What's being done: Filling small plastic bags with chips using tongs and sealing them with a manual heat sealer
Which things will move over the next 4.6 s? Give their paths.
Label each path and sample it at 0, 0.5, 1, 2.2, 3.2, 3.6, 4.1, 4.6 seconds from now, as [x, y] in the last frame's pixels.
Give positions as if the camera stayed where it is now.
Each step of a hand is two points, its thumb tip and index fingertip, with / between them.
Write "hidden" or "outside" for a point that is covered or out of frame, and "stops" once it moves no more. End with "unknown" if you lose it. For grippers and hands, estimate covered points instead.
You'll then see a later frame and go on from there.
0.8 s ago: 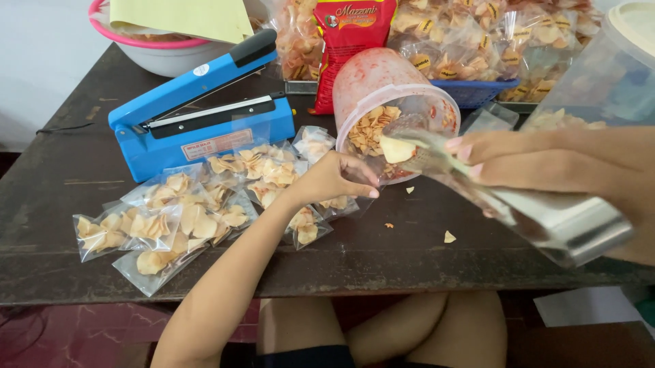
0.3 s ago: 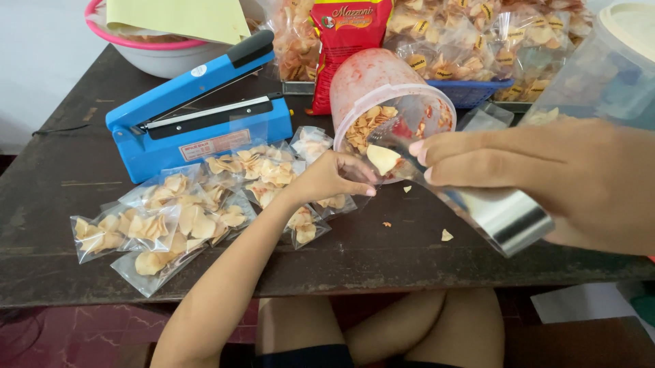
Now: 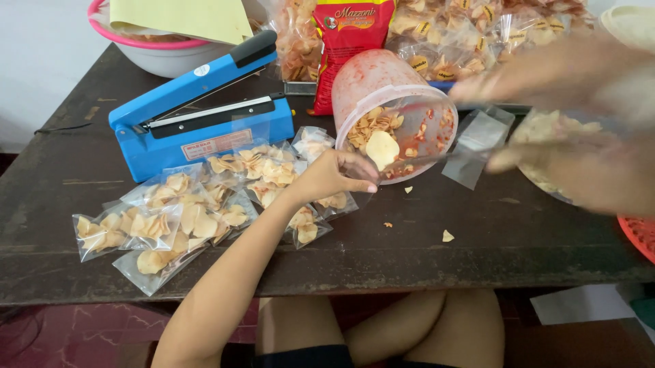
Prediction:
metal tongs: [481, 131] [522, 66] [508, 66] [413, 139] [389, 158] stops
large pale chip: [382, 150] [385, 153] [376, 158] [339, 138] [375, 154] [382, 160] [385, 160] [384, 172]
small clear plastic bag: [358, 190] [361, 188] [364, 187] [339, 166] [377, 176] [381, 180] [384, 179] [380, 192]
left hand: [377, 189]/[378, 180] [380, 189]/[380, 179] [381, 187]/[378, 183] [363, 170]/[350, 137] [379, 157]/[381, 155] [386, 163]/[389, 159] [381, 159]/[393, 169] [381, 160]/[396, 166]
right hand: [481, 159]/[483, 89] [535, 46]/[555, 23] [501, 79]/[589, 112] [410, 154]/[404, 142] [396, 176]/[384, 166] [401, 169]/[392, 160] [407, 161]/[405, 162] [399, 172]/[400, 169]

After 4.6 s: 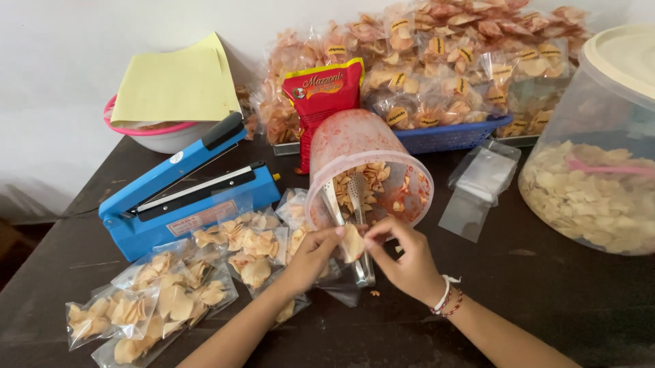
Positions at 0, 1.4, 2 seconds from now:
large pale chip: [351, 243] [357, 250] [359, 254]
small clear plastic bag: [348, 266] [357, 256] [357, 261]
left hand: [346, 231]/[367, 233] [345, 233]/[362, 211] [355, 229]/[366, 225]
right hand: [366, 243]/[368, 239] [381, 232]/[382, 229] [368, 241]/[375, 223]

